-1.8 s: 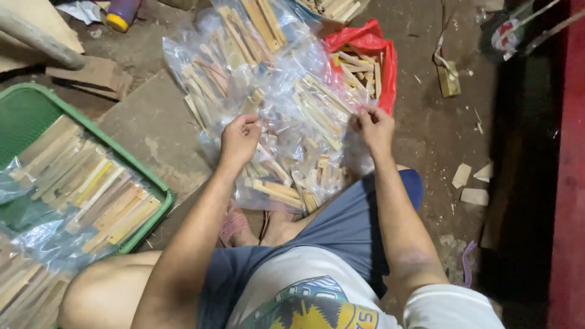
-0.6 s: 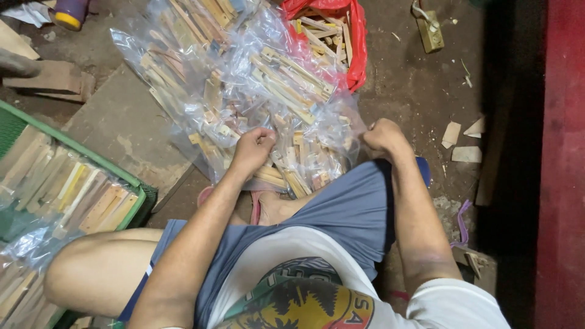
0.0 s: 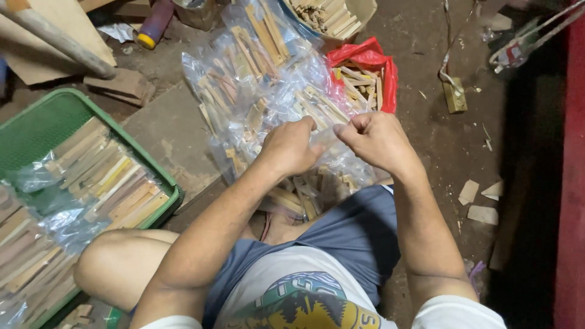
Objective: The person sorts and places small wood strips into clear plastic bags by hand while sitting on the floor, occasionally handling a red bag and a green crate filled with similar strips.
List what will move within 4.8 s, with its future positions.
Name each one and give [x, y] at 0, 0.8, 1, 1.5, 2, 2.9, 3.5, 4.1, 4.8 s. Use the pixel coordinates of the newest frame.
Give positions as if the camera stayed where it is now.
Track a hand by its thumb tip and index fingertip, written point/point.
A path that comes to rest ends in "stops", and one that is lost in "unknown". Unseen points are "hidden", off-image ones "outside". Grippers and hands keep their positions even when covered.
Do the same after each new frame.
clear plastic bag of wood strips: [324, 155] [275, 84] [255, 66] [260, 89] [290, 99] [304, 101] [305, 91] [302, 95] [291, 102]
yellowish wood strip: hidden hidden hidden hidden hidden hidden hidden [366, 90] [298, 87]
left hand: [322, 146]/[311, 131] [276, 34]/[274, 43] [247, 18]/[245, 27] [190, 33]/[193, 43] [273, 84]/[275, 83] [295, 73]/[294, 77] [300, 72]/[301, 76] [294, 78]/[297, 79] [287, 83]/[289, 84]
right hand: [349, 134]/[356, 148] [308, 93]/[291, 101] [301, 85]/[280, 91] [319, 94]/[318, 86] [327, 95]/[332, 77] [374, 96]/[373, 96] [384, 87]/[383, 88] [368, 94]/[372, 91] [303, 87]/[305, 81]

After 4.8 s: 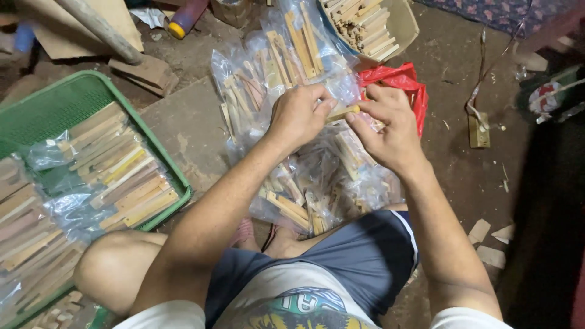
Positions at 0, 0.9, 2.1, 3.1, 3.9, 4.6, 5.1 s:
clear plastic bag of wood strips: [329, 123] [345, 117] [382, 90] [354, 109] [344, 64] [358, 49] [355, 55]
pale wood strip: hidden [413, 107] [403, 97] hidden hidden hidden hidden
left hand: [330, 106]/[331, 106] [341, 96]/[347, 97] [385, 69]/[391, 69] [364, 77]/[366, 77] [342, 32]/[343, 39] [350, 30]/[352, 41] [349, 33]/[351, 42]
right hand: [349, 114]/[352, 109] [414, 115]/[412, 115] [423, 99]/[424, 101] [382, 92]/[382, 83] [411, 6]/[408, 25] [373, 53]/[372, 54] [388, 52]/[385, 48]

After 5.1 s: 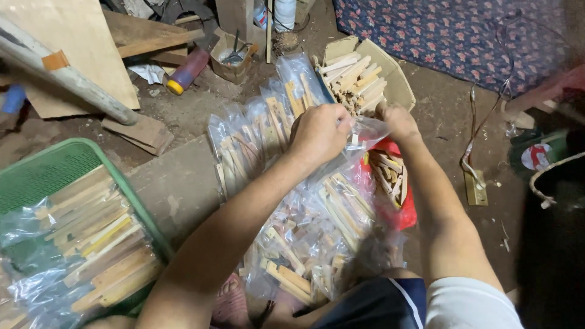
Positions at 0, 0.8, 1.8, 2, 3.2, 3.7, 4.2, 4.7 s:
clear plastic bag of wood strips: [355, 142] [357, 140] [352, 158] [350, 164] [353, 143] [343, 168] [340, 166] [367, 136]
pale wood strip with several holes: hidden hidden [436, 116] [381, 148] hidden hidden hidden hidden
pale wood strip: hidden hidden hidden hidden [397, 111] [391, 147] hidden hidden
left hand: [349, 123]/[351, 129] [346, 127]/[349, 128] [351, 127]/[351, 138] [354, 129]/[352, 142] [343, 120]/[347, 121] [345, 131]/[347, 139] [345, 132]/[345, 143] [354, 177]/[328, 119]
right hand: [382, 119]/[380, 114] [378, 117]/[382, 116] [491, 104]/[481, 103] [406, 141]/[406, 139] [406, 111]/[408, 109] [410, 149]/[417, 138] [372, 148]/[371, 143] [369, 137]/[364, 143]

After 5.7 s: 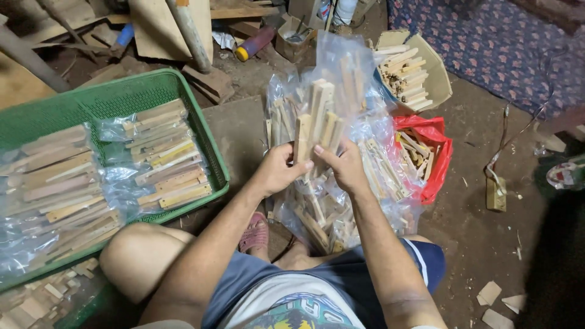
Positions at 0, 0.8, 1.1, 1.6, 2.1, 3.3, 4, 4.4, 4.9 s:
clear plastic bag of wood strips: [324, 114] [320, 143] [316, 156] [301, 128] [264, 145] [180, 205] [202, 196] stops
left hand: [309, 167]/[308, 158] [304, 184]/[300, 177] [306, 188]/[302, 176] [288, 115]/[293, 114] [251, 117]/[257, 117] [141, 214]/[129, 213] [291, 174]/[290, 167] [332, 185]/[333, 181] [338, 189]/[338, 185]
right hand: [315, 151]/[320, 146] [329, 126]/[327, 127] [321, 119]/[322, 117] [295, 175]/[301, 165] [276, 190]/[282, 181] [196, 194]/[209, 192] [332, 174]/[335, 166] [422, 201]/[427, 197] [382, 180]/[389, 177]

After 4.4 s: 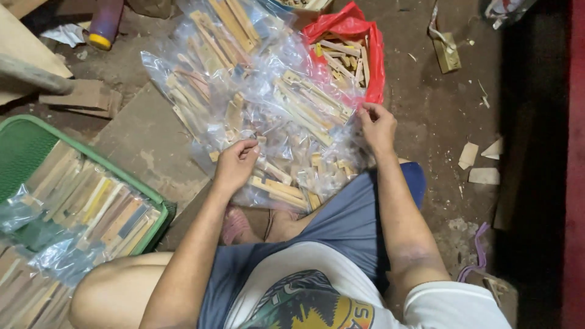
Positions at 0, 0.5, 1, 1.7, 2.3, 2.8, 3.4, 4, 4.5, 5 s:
clear plastic bag of wood strips: [313, 105] [304, 104] [308, 106] [282, 118] [278, 132] [269, 135] [276, 130] [279, 126] [288, 86] [289, 83]
pale wood strip with end holes: hidden hidden hidden hidden hidden hidden hidden [360, 73] [365, 69] [375, 1]
left hand: [257, 151]/[258, 144] [266, 151]/[266, 145] [270, 121]/[261, 114] [271, 110]/[276, 111] [264, 121]/[265, 119] [257, 113]/[259, 118] [259, 115]/[260, 117] [265, 111]/[265, 115] [281, 55]/[285, 59] [276, 48]/[278, 56]
right hand: [361, 112]/[364, 104] [316, 107]/[322, 99] [338, 114]/[340, 105] [284, 104]/[295, 88] [295, 114]/[294, 111] [273, 146]/[279, 132] [286, 126]/[305, 130] [357, 82]/[362, 78] [358, 83]/[369, 82] [381, 5]/outside

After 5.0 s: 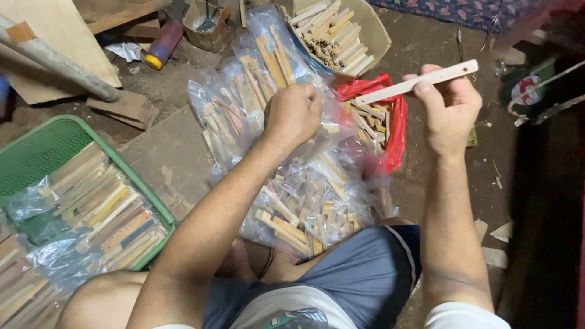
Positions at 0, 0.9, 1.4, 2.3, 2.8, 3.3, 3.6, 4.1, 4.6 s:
clear plastic bag of wood strips: [322, 135] [313, 129] [324, 126] [306, 142] [300, 142] [304, 132] [321, 112] [319, 101] [312, 115]
left hand: [316, 102]/[316, 109] [305, 106]/[306, 107] [312, 109]/[316, 109] [304, 107]/[304, 113] [304, 108]/[309, 108] [261, 140]/[297, 134] [258, 127]/[309, 117] [244, 127]/[306, 125] [283, 156]/[286, 130]
right hand: [422, 87]/[427, 68] [378, 74]/[374, 74] [378, 123]/[383, 131] [347, 121]/[345, 102] [320, 125]/[307, 113] [335, 92]/[321, 71] [358, 65]/[353, 42] [325, 109]/[330, 117] [303, 108]/[312, 108]

